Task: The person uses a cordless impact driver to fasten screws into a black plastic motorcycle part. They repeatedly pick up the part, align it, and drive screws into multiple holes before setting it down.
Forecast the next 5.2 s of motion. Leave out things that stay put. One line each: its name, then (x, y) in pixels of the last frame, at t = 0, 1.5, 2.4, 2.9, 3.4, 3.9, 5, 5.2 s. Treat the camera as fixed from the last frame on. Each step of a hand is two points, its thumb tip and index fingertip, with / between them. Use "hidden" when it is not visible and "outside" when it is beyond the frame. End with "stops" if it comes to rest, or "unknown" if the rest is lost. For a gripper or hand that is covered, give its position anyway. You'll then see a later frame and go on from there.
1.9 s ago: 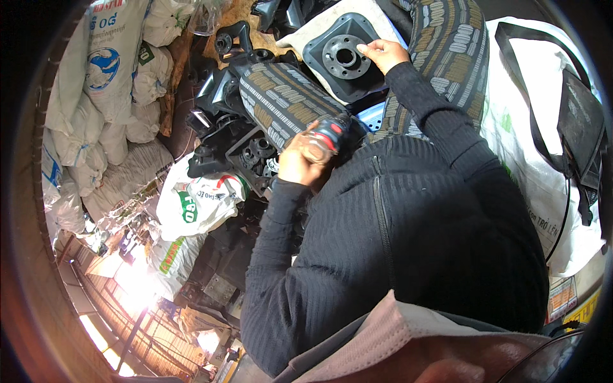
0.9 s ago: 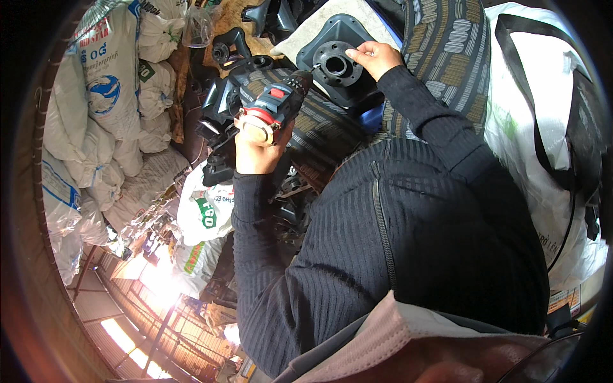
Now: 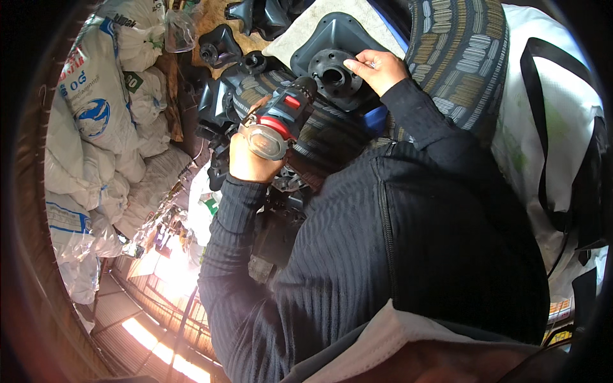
blue and red cordless driver: (284, 113) (291, 163) (308, 171) (293, 141) (304, 127) (313, 137) (311, 157) (304, 169)
handful of silver screws: (370, 64) (378, 101) (365, 105) (382, 88) hidden hidden (380, 105) (379, 99)
left hand: (285, 138)/(278, 109) (308, 181)/(297, 168) (320, 184)/(293, 153) (308, 165)/(286, 144) (298, 157)/(291, 140) (319, 157)/(302, 115) (327, 178)/(307, 156) (325, 184)/(313, 169)
right hand: (346, 62)/(356, 63) (351, 89)/(339, 85) (344, 82)/(333, 88) (366, 64)/(356, 66) (351, 55)/(353, 51) (353, 60)/(354, 56) (359, 98)/(338, 84) (359, 89)/(340, 74)

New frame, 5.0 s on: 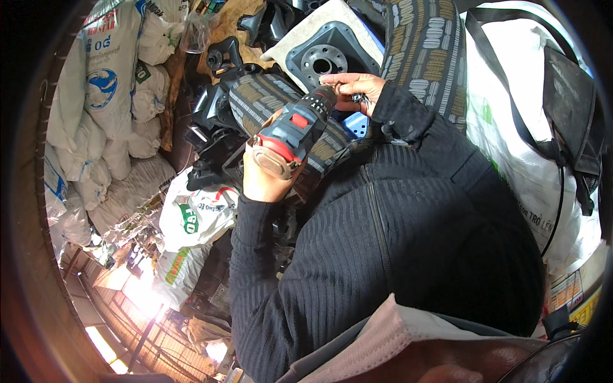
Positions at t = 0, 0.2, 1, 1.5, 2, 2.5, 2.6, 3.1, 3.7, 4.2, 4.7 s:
blue and red cordless driver: (291, 129) (283, 136) (293, 138) (295, 117) (314, 119) (297, 103) (291, 110) (294, 125) (284, 129) (308, 137) (297, 138)
handful of silver screws: (360, 99) (359, 94) (355, 91) hidden hidden hidden (367, 86) (355, 92) (360, 90) (357, 91) (352, 90)
left hand: (304, 154)/(288, 127) (302, 154)/(292, 135) (305, 152)/(290, 121) (303, 130)/(293, 104) (321, 133)/(311, 83) (309, 122)/(299, 108) (305, 127)/(299, 113) (310, 144)/(300, 126) (307, 147)/(298, 129) (314, 148)/(297, 110) (304, 143)/(293, 109)
right hand: (341, 90)/(324, 80) (342, 83)/(327, 72) (341, 72)/(331, 76) (357, 66)/(350, 68) (345, 62)/(341, 76) (355, 61)/(344, 69) (365, 61)/(345, 64) (349, 65)/(325, 76) (347, 67)/(337, 71) (343, 69)/(335, 76) (343, 66)/(331, 74)

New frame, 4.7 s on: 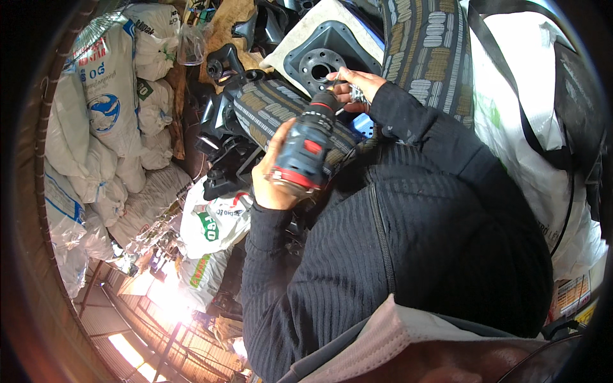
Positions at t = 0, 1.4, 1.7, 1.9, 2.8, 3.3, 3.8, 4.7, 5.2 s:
blue and red cordless driver: (306, 148) (285, 95) (290, 90) (325, 166) (321, 161) stops
black plastic horn with round flange: (326, 63) (329, 68) (331, 64) (326, 55) (196, 150) (211, 121) hidden hidden hidden
black plastic square horn: hidden hidden hidden hidden (256, 30) (256, 30) (256, 30) (261, 39) (263, 43)
handful of silver screws: (356, 94) (360, 81) (367, 76) (374, 70) (398, 51) (380, 55) (360, 80) (371, 64) (362, 72)
left hand: (312, 157)/(297, 124) (288, 124)/(282, 94) (296, 122)/(284, 100) (320, 179)/(308, 144) (189, 167)/(192, 168) (218, 92)/(220, 96) (241, 35)/(234, 36) (290, 28)/(277, 22) (269, 46)/(265, 48)
right hand: (344, 69)/(334, 79) (336, 74)/(338, 79) (336, 68)/(338, 71) (345, 52)/(345, 53) (377, 33)/(363, 39) (374, 37)/(357, 38) (344, 65)/(340, 64) (357, 53)/(347, 46) (351, 56)/(342, 52)

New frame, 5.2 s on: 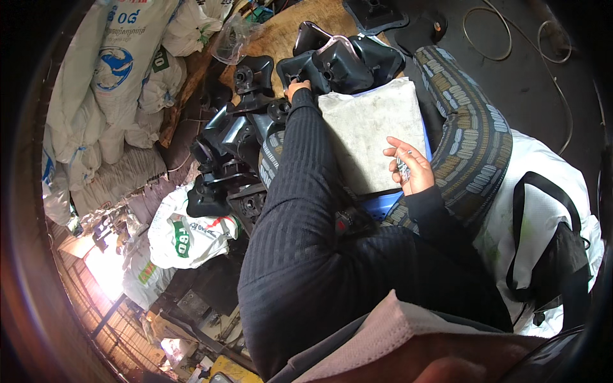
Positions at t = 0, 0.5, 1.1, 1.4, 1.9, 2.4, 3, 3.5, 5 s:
blue and red cordless driver: (351, 223) (351, 223) (351, 223) (351, 223) (351, 223) (351, 223) (351, 223) (335, 231) (309, 247)
black plastic square horn: (300, 73) (277, 44) (364, 152) (364, 152) (364, 152) (371, 140) (370, 146) stops
round black flange with holes: hidden hidden (237, 237) (251, 207) (222, 204) (369, 143) (369, 145) (371, 156) (375, 163)
handful of silver screws: (403, 169) (404, 169) (441, 178) (427, 172) (414, 165) (412, 171) (410, 172) (410, 181) hidden
left hand: (306, 80)/(299, 79) (265, 50)/(260, 54) (252, 180)/(243, 168) (263, 199)/(258, 198) (222, 197)/(221, 197) (351, 129)/(348, 129) (337, 132)/(336, 116) (327, 243)/(326, 226) (318, 254)/(315, 241)
right hand: (401, 151)/(392, 141) (398, 148)/(387, 136) (441, 158)/(428, 137) (423, 152)/(410, 137) (414, 149)/(407, 137) (406, 154)/(401, 145) (404, 157)/(399, 150) (397, 158)/(389, 159) (382, 178)/(379, 182)

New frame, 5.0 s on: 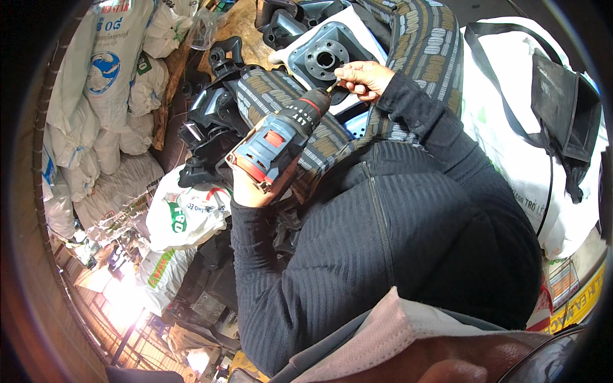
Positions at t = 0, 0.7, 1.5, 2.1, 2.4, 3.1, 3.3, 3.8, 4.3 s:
blue and red cordless driver: (276, 142) (256, 108) (259, 91) (256, 78) (256, 79) (273, 76) (273, 79) (277, 95) (292, 95)
handful of silver screws: hidden hidden (348, 50) (345, 48) (345, 48) (353, 58) (351, 59) (372, 60) (367, 75)
left hand: (290, 154)/(281, 136) (279, 130)/(256, 110) (273, 113)/(264, 91) (273, 103)/(263, 85) (272, 103)/(264, 85) (280, 97)/(271, 85) (284, 97)/(273, 82) (299, 117)/(288, 102) (316, 123)/(303, 103)
right hand: (337, 71)/(339, 80) (357, 47)/(353, 52) (326, 56)/(337, 60) (324, 51)/(334, 56) (324, 51)/(334, 56) (332, 57)/(344, 62) (332, 59)/(343, 64) (364, 42)/(349, 42) (356, 53)/(335, 58)

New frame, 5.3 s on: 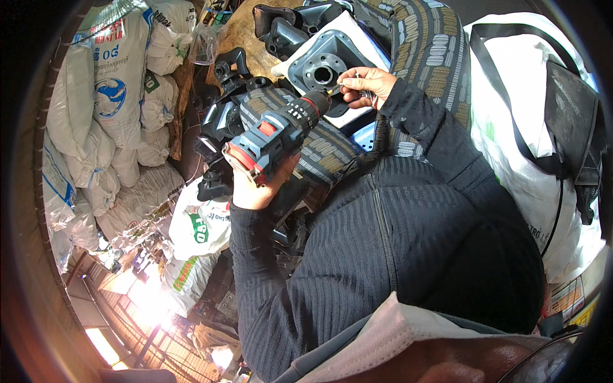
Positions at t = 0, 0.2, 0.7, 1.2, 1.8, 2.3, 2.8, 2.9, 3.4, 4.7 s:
blue and red cordless driver: (273, 136) (273, 141) (264, 124) (275, 89) (273, 80) (273, 79) (271, 75) (273, 75) (284, 84) (285, 139)
handful of silver screws: (367, 94) (367, 98) (372, 81) hidden hidden hidden hidden hidden hidden (358, 94)
left hand: (292, 158)/(284, 147) (291, 161)/(283, 144) (279, 143)/(271, 122) (285, 115)/(275, 89) (283, 103)/(273, 82) (283, 101)/(271, 77) (283, 96)/(271, 76) (283, 95)/(273, 75) (283, 103)/(279, 85) (306, 162)/(296, 144)
right hand: (345, 80)/(338, 81) (345, 86)/(338, 88) (357, 67)/(346, 66) (333, 65)/(344, 73) (336, 67)/(348, 78) (335, 61)/(346, 73) (329, 56)/(345, 67) (329, 57)/(345, 67) (328, 60)/(342, 73) (338, 77)/(328, 91)

